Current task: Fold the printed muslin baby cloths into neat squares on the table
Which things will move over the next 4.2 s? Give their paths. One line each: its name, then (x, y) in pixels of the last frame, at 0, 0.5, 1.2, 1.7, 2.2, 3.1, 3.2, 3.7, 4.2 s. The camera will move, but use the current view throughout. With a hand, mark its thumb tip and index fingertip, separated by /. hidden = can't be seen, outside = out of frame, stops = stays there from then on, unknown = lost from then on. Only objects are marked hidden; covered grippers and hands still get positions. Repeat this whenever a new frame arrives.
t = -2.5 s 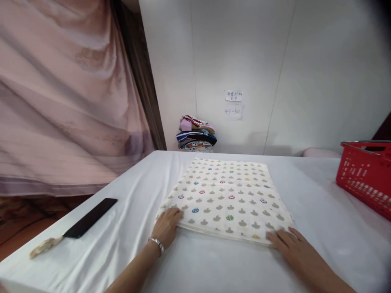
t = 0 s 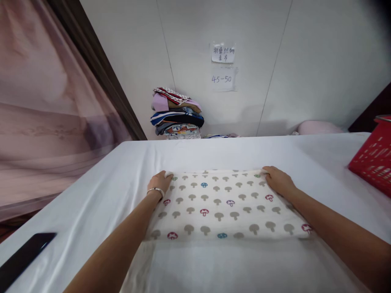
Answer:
left hand: (172, 175)/(168, 178) (173, 175)/(170, 170) (208, 175)/(207, 174) (214, 177)/(214, 169) (219, 183)/(218, 171) (219, 182)/(217, 171) (219, 182)/(217, 171) (220, 184)/(218, 172) (187, 186)/(178, 176)
right hand: (269, 175)/(263, 169) (268, 176)/(261, 170) (246, 175)/(247, 176) (246, 173)/(247, 174) (273, 175)/(271, 172) (266, 184)/(265, 170) (263, 188)/(263, 174) (246, 193)/(245, 177) (247, 194)/(246, 178)

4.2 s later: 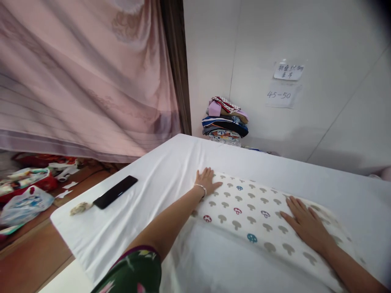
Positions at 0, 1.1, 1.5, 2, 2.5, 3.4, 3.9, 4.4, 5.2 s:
left hand: (225, 182)/(218, 171) (213, 204)/(210, 188) (215, 194)/(213, 183) (221, 184)/(216, 174) (225, 182)/(220, 171) (224, 176)/(225, 175) (223, 176)/(228, 172) (225, 176)/(226, 175) (233, 173)/(228, 175)

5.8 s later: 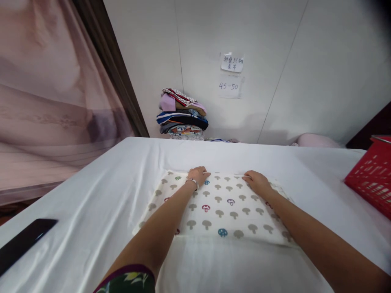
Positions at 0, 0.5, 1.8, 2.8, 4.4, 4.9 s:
cream muslin cloth with mushroom print: (224, 203) (224, 203) (223, 205) (263, 203) (263, 202) (260, 200)
left hand: (209, 173)/(206, 175) (211, 177)/(209, 171) (164, 194)/(162, 200) (294, 203)/(285, 202) (249, 212)/(241, 196) (250, 214)/(242, 198)
right hand: (244, 177)/(244, 178) (242, 181)/(240, 175) (212, 200)/(215, 186) (303, 200)/(268, 194) (288, 190)/(288, 192) (284, 181)/(284, 182)

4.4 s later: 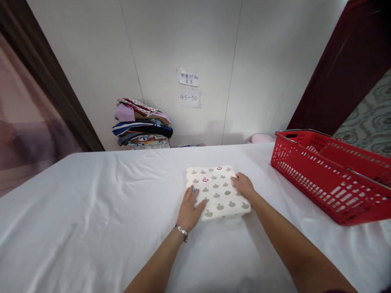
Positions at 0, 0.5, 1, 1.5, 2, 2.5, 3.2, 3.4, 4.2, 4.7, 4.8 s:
cream muslin cloth with mushroom print: (217, 191) (217, 191) (217, 189) (217, 191) (215, 192) (215, 192) (215, 192) (215, 192) (218, 192) (190, 202) (192, 201)
left hand: (204, 201)/(199, 190) (204, 202)/(200, 191) (217, 211)/(214, 200) (215, 221)/(215, 202) (201, 219)/(209, 204) (195, 221)/(204, 204) (212, 181)/(204, 172) (208, 180)/(199, 172) unknown
right hand: (234, 178)/(235, 180) (232, 172)/(233, 173) (242, 179)/(243, 185) (243, 192)/(244, 198) (222, 200)/(222, 188) (217, 187)/(219, 177) (220, 180)/(222, 171) (220, 180)/(222, 171) (230, 178)/(230, 171) (221, 198)/(219, 188) (219, 189)/(219, 181)

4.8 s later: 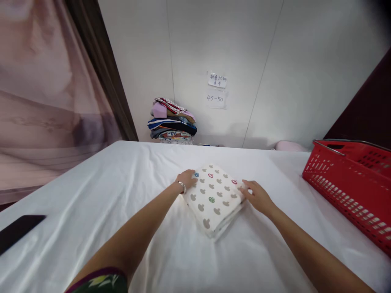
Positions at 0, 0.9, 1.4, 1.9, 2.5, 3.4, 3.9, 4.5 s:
cream muslin cloth with mushroom print: (214, 197) (224, 211) (224, 210) (224, 210) (226, 208) stops
left hand: (196, 179)/(195, 171) (223, 255)/(225, 231) (192, 205)/(192, 203) (199, 206)/(199, 210) (188, 190)/(189, 182) (185, 185)/(189, 179) (222, 219)/(221, 206) (239, 240)/(237, 216)
right hand: (242, 190)/(241, 182) (251, 214)/(249, 208) (207, 274)/(195, 237) (211, 254)/(199, 235) (217, 251)/(200, 243) (216, 248)/(200, 243) (235, 252)/(219, 247) (229, 174)/(229, 177)

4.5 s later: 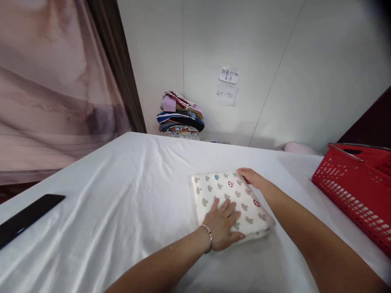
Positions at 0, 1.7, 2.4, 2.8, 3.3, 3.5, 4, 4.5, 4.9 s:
cream muslin cloth with mushroom print: (230, 203) (228, 206) (226, 206) (218, 190) (219, 193) stops
left hand: (245, 236)/(242, 213) (222, 190)/(215, 177) (207, 194)/(197, 185) (202, 184)/(192, 173) (208, 212)/(209, 204) (206, 210)/(208, 206) (206, 220)/(208, 207) (205, 214)/(207, 207) (204, 216)/(207, 208)
right hand: (235, 172)/(235, 174) (227, 183)/(230, 173) (245, 199)/(246, 186) (239, 200)/(240, 189) (242, 221)/(236, 211) (243, 216)/(235, 212) (242, 226)/(235, 211) (248, 215)/(238, 208) (247, 221)/(237, 209)

